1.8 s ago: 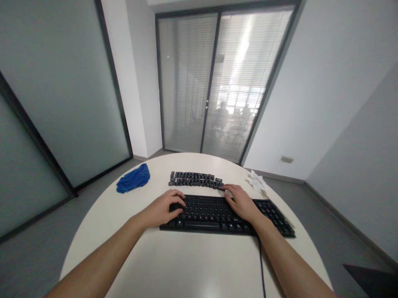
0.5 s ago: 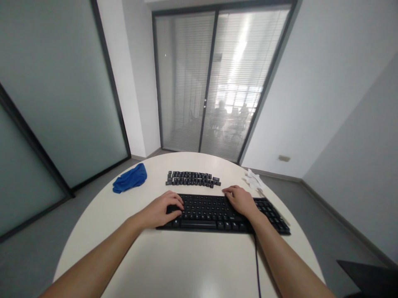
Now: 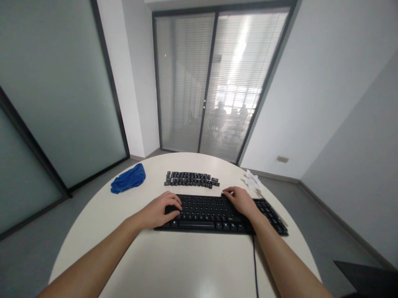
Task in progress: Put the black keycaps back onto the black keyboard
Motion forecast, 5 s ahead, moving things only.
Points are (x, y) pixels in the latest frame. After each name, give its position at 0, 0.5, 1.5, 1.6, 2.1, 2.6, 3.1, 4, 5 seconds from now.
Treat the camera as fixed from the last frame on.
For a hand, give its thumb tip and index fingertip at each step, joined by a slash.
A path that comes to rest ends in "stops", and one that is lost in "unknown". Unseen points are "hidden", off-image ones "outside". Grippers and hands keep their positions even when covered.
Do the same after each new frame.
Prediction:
wide black keycap: (223, 194) (224, 195) (227, 197) (227, 198) (223, 197) (228, 201) (230, 208) (231, 212) (230, 213)
right hand: (225, 192)/(223, 193) (226, 192)/(224, 196) (231, 197)/(226, 197) (231, 198)/(226, 199) (222, 201)/(220, 194) (236, 207)/(227, 202) (239, 214)/(229, 208) (239, 215)/(231, 212) (232, 215)/(230, 214)

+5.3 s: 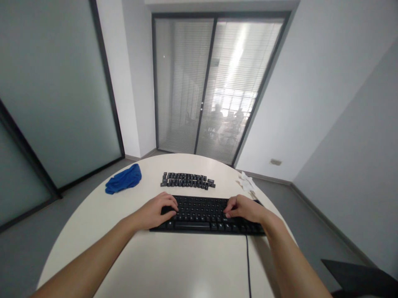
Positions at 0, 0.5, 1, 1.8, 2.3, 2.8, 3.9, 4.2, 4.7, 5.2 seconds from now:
black keycap: (206, 188) (206, 188) (205, 188) (216, 202) (219, 210) (219, 211) (219, 213) (220, 215) (220, 215) hidden
left hand: (175, 212)/(178, 212) (175, 207)/(176, 208) (176, 207)/(177, 209) (175, 206)/(177, 209) (176, 207)/(177, 210) (175, 207)/(177, 209) (175, 207)/(177, 209) (175, 207)/(177, 210) (175, 207)/(177, 209) (163, 202)/(169, 204)
right hand: (226, 216)/(225, 215) (213, 195)/(211, 197) (204, 196)/(203, 192) (215, 204)/(215, 203) (221, 214)/(217, 209) (220, 215)/(222, 215) (224, 216)/(222, 218) (225, 218)/(223, 223) (225, 219)/(225, 227) (213, 213)/(211, 217)

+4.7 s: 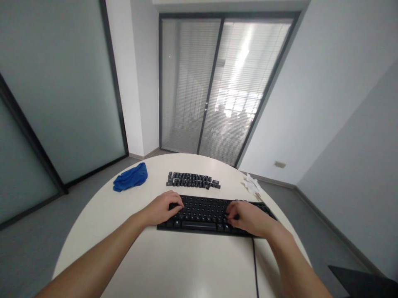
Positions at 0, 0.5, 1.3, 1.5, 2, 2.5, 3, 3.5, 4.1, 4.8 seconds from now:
black keyboard: (218, 217) (212, 213) (208, 210) stops
black keycap: (208, 187) (208, 187) (207, 186) (207, 187) (209, 204) (211, 208) stops
left hand: (182, 207)/(184, 209) (170, 202)/(176, 203) (172, 195)/(175, 198) stops
right hand: (232, 221)/(232, 229) (220, 214)/(218, 218) (209, 188)/(208, 186) (209, 188)/(208, 187) (209, 204)/(209, 206) (210, 208)/(211, 210) (213, 212)/(211, 214) (209, 206)/(208, 199) (209, 206)/(209, 195) (209, 207)/(208, 195)

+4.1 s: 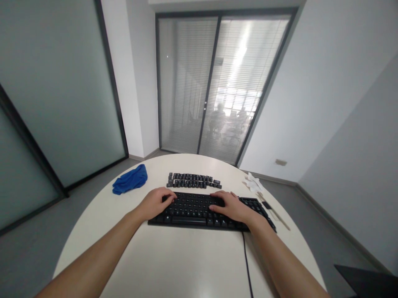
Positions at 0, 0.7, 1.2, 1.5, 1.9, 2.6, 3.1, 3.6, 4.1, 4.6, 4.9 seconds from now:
black keycap: (205, 186) (205, 186) (205, 186) (205, 186) (205, 186) (207, 200) (206, 206) (207, 208) stops
right hand: (211, 207)/(211, 196) (211, 208)/(209, 196) (211, 206)/(209, 197) (211, 191)/(210, 191) (207, 189)/(206, 185) (207, 202)/(207, 200) (208, 207)/(206, 206) (208, 210)/(206, 208) (206, 206)/(206, 210) (205, 207)/(210, 192) (205, 208)/(210, 195)

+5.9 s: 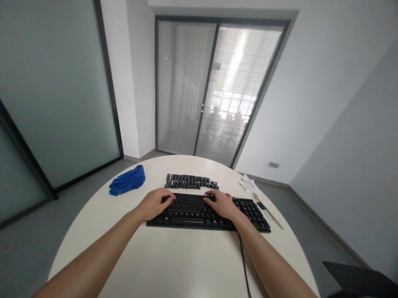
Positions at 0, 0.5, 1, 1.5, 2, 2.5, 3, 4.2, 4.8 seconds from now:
black keycap: (199, 187) (200, 187) (200, 191) (201, 203) (201, 208) stops
right hand: (205, 198)/(205, 195) (203, 188)/(201, 185) (203, 190)/(202, 190) (202, 206)/(201, 205) (202, 210)/(200, 209) (201, 208)/(200, 205) (200, 206)/(204, 194) (203, 197)/(204, 195) (199, 188)/(196, 185)

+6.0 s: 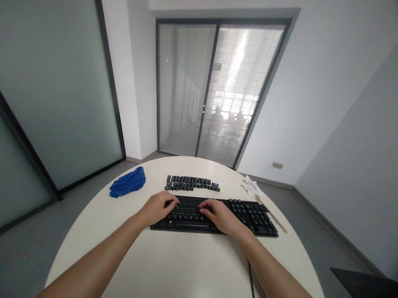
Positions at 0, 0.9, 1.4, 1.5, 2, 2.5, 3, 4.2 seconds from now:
right hand: (202, 209)/(199, 208) (203, 212)/(199, 211) (201, 212)/(198, 211) (201, 212)/(198, 211) (203, 209)/(197, 208) (200, 209)/(204, 197) (199, 210)/(203, 198) (196, 188)/(195, 186)

